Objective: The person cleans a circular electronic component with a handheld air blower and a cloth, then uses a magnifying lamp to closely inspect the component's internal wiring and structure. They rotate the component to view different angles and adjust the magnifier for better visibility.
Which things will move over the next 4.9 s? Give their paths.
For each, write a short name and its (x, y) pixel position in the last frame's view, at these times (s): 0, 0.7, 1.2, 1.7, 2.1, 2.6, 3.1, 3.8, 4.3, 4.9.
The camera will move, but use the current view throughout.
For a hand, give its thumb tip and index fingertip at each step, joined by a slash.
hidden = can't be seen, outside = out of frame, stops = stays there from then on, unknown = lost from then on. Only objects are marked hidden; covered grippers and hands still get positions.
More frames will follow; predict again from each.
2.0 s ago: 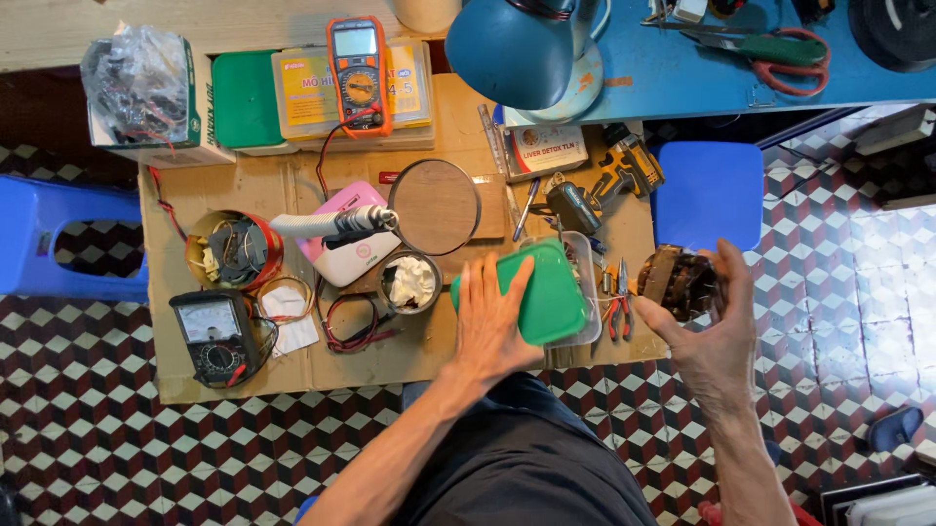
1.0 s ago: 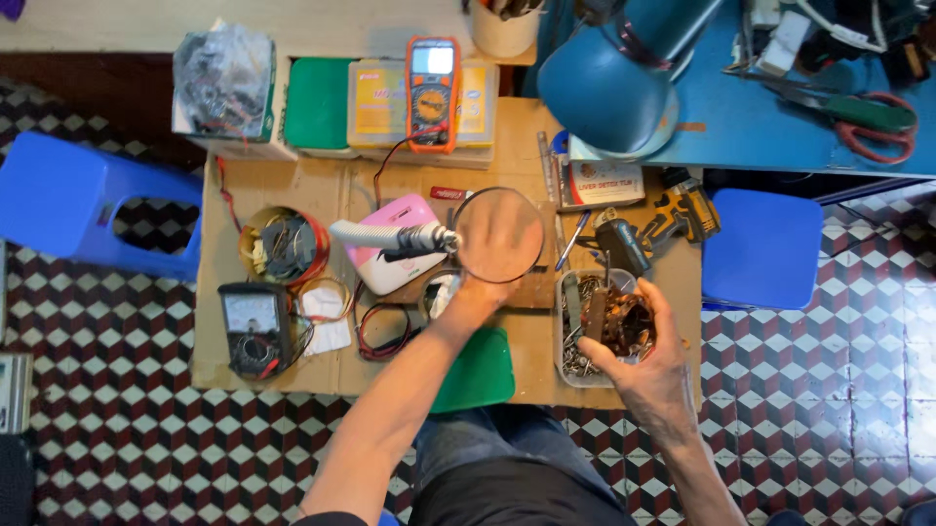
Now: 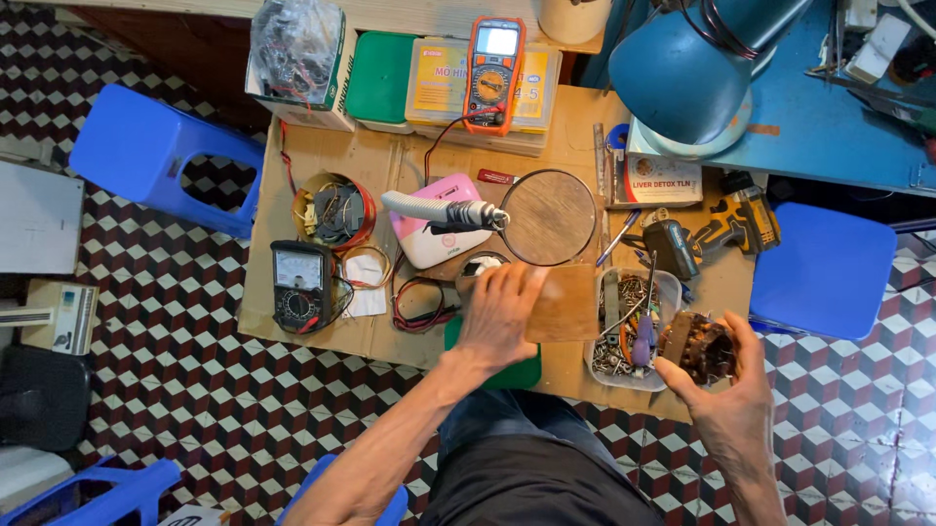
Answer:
copper-wound motor stator: (699, 348) (495, 306) (542, 315) (589, 319) (608, 315) (585, 246) (599, 243) (531, 232) (546, 232) (542, 235)
small wooden board: (547, 302) (470, 286) (475, 283) (489, 275) (525, 269) (534, 248) (549, 234) (539, 211) stops
left hand: (529, 342)/(545, 261) (480, 321)/(486, 248) (491, 345)/(437, 290) (445, 288)/(437, 287) (505, 275)/(501, 269) (498, 249)/(496, 242) (496, 252)/(494, 244) (493, 257)/(503, 261) (526, 286)/(494, 215) (551, 261)/(526, 210)
right hand: (660, 366)/(728, 314) (483, 336)/(509, 264) (522, 342)/(551, 272) (565, 349)/(603, 283) (581, 340)/(623, 276) (556, 273)/(593, 209) (571, 268)/(621, 210) (510, 254)/(539, 190) (587, 261)/(606, 235) (561, 232)/(567, 223)

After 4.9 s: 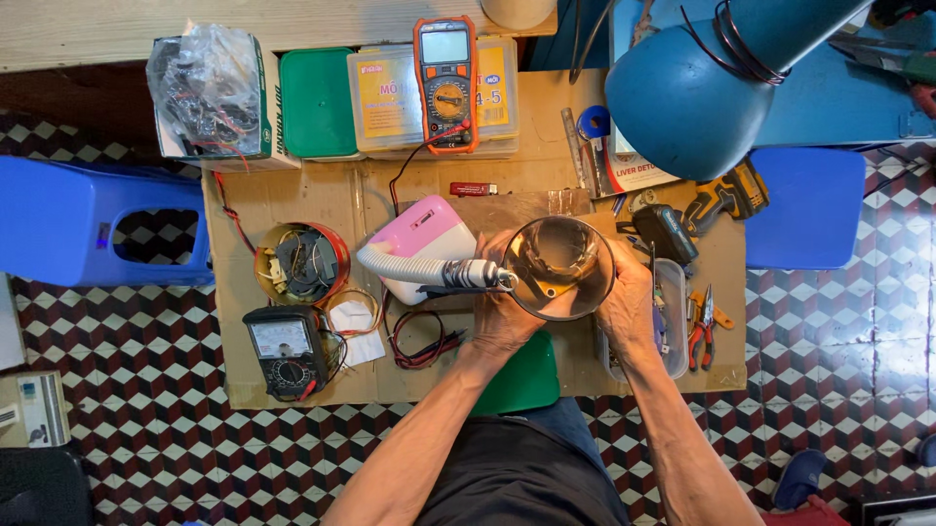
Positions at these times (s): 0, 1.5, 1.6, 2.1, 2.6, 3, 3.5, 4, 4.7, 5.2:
left hand: (574, 287)/(538, 239) (580, 294)/(527, 235) (582, 291)/(528, 232) (579, 286)/(534, 224) (583, 288)/(570, 248) (590, 300)/(574, 247) (585, 309)/(559, 245) (584, 308)/(574, 257) (581, 307)/(553, 242) (587, 314)/(560, 253)
right hand: (581, 254)/(581, 236) (584, 255)/(577, 231) (583, 259)/(577, 235) (571, 255)/(570, 231) (577, 246)/(571, 230) (584, 247)/(573, 238) (587, 244)/(582, 238) (594, 239)/(586, 238) stops

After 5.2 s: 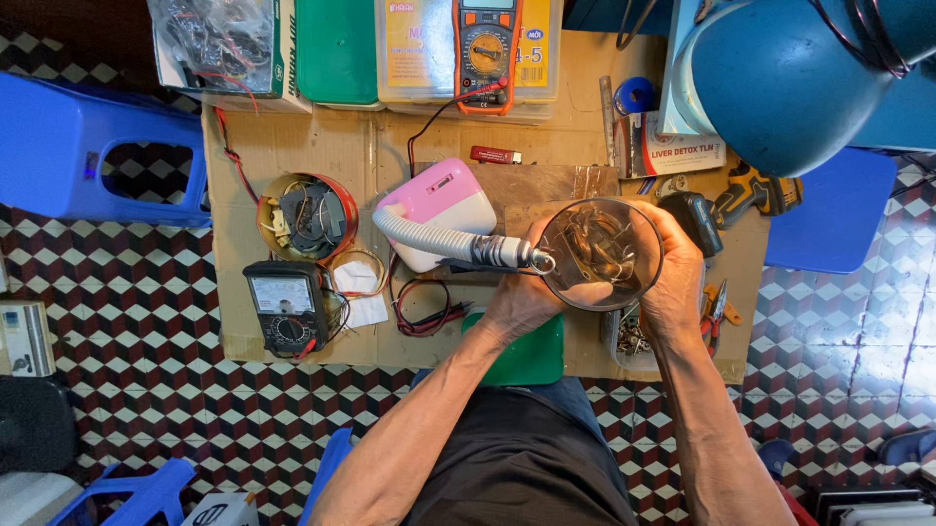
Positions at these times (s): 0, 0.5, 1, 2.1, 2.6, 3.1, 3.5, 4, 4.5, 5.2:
copper-wound motor stator: (595, 247) (593, 250) (592, 243) (576, 250) (580, 242) (593, 238) (591, 235) (589, 237) (591, 238) (588, 245)
left hand: (610, 293)/(590, 226) (597, 294)/(589, 250) (597, 283)/(594, 247) (576, 287)/(559, 227) (574, 277)/(567, 228) (579, 267)/(574, 204) (576, 257)/(572, 194) (566, 256)/(562, 201) (569, 260)/(564, 204) (541, 268)/(560, 206)
right hand: (632, 221)/(619, 208) (659, 219)/(657, 196) (655, 222)/(633, 215) (655, 213)/(635, 200) (650, 215)/(641, 201) (652, 223)/(647, 199) (650, 222)/(648, 195) (659, 220)/(647, 193) (648, 231)/(652, 206) (676, 234)/(647, 225)

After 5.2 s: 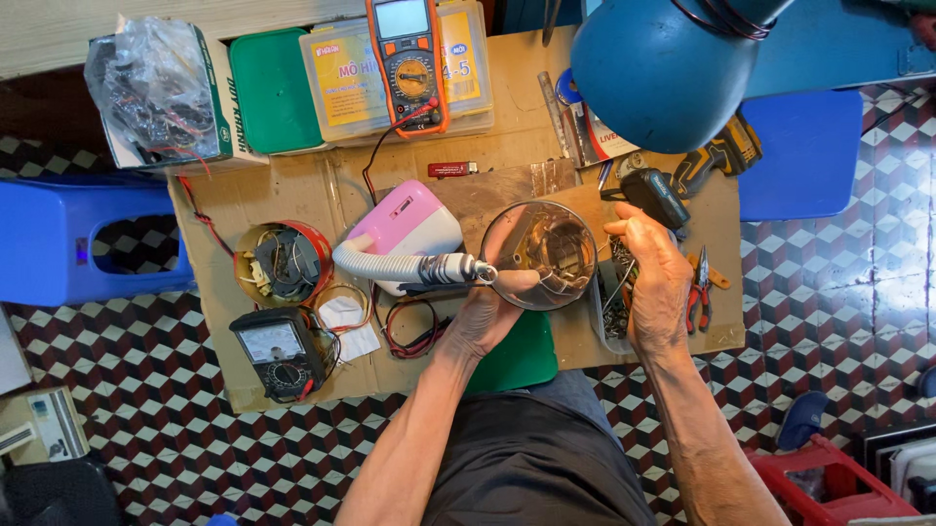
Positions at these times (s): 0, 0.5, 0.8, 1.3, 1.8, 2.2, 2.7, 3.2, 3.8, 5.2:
copper-wound motor stator: (554, 253) (584, 259) (608, 259) (586, 228) (575, 228) (579, 227) (586, 225) stops
left hand: (508, 285)/(525, 218) (543, 242)/(590, 225) (562, 212)/(618, 210) (558, 191)/(598, 183) (530, 184)/(579, 185) (531, 176)/(586, 185) (534, 177)/(593, 180) (537, 184)/(584, 183) (530, 185)/(574, 185) (531, 181)/(579, 176)
right hand: (637, 228)/(610, 222) (709, 254)/(675, 248) (702, 207)/(660, 202) (604, 160)/(581, 178) (597, 171)/(582, 158) (593, 177)/(583, 161) (592, 180)/(584, 177) (600, 172)/(591, 163) (626, 156)/(613, 139) (614, 155)/(608, 143)

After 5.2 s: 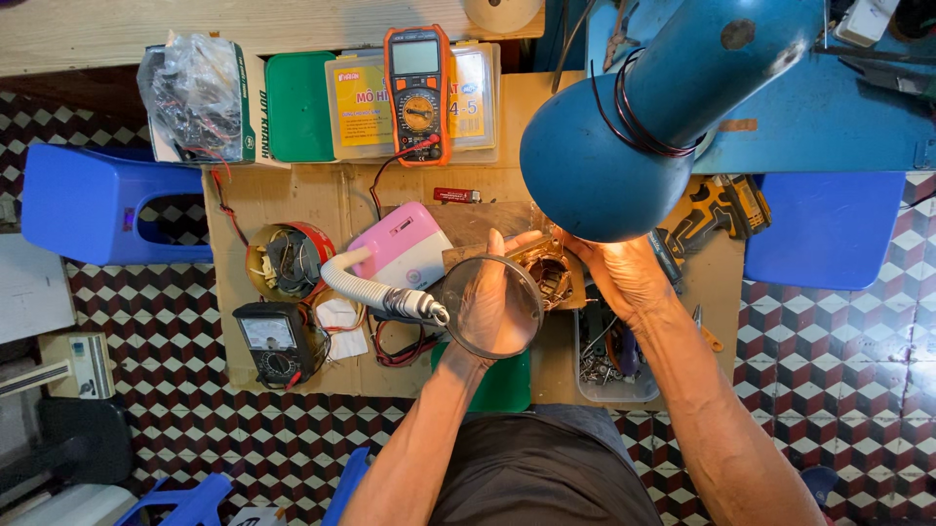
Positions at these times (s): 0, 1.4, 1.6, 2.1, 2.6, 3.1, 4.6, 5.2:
copper-wound motor stator: (541, 276) (536, 284) (536, 284) (536, 288) (536, 287) (532, 285) (519, 294) (528, 291)
left hand: (490, 231)/(543, 230) (496, 241)/(546, 245) (495, 240)/(543, 246) (495, 234)/(554, 248) (493, 241)/(549, 255) (489, 235)/(547, 244) (466, 282)/(505, 268) (477, 283)/(514, 259)
right hand: (573, 216)/(574, 201) (548, 226)/(540, 233) (554, 219)/(544, 217) (554, 232)/(546, 228) (566, 230)/(555, 221) (572, 234)/(561, 222) (587, 295)/(585, 269) (571, 306)/(571, 281)

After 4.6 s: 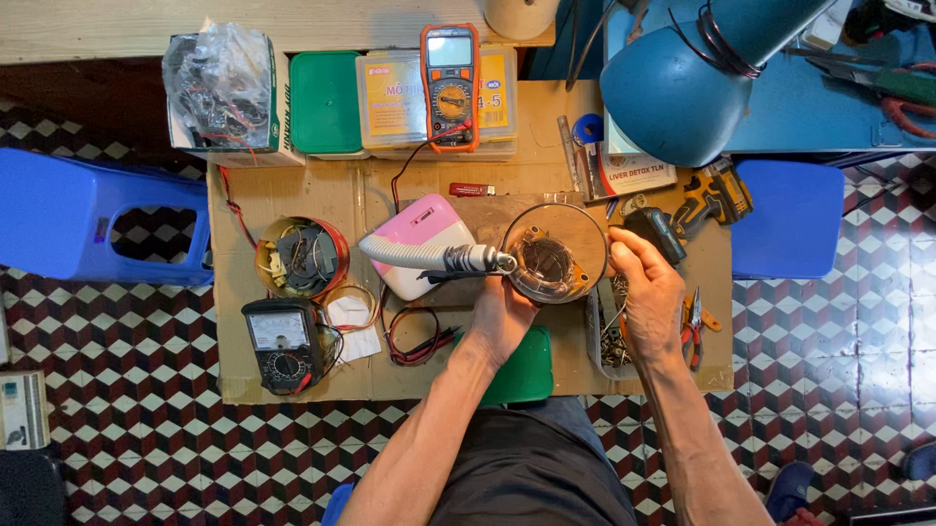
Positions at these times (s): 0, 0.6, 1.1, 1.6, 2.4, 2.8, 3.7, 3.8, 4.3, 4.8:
left hand: (502, 250)/(532, 241) (514, 248)/(543, 230) (522, 229)/(552, 215) (507, 236)/(546, 217) (512, 243)/(538, 227) (513, 250)/(539, 236) (508, 252)/(525, 233) (507, 251)/(528, 234) (505, 254)/(521, 237) (503, 248)/(528, 232)
right hand: (619, 247)/(611, 230) (599, 265)/(595, 247) (605, 253)/(609, 235) (609, 249)/(629, 221) (603, 230)/(596, 221) (611, 231)/(604, 221) (611, 222)/(606, 211) (613, 220)/(605, 211) (630, 215)/(609, 205) (621, 224)/(609, 212)

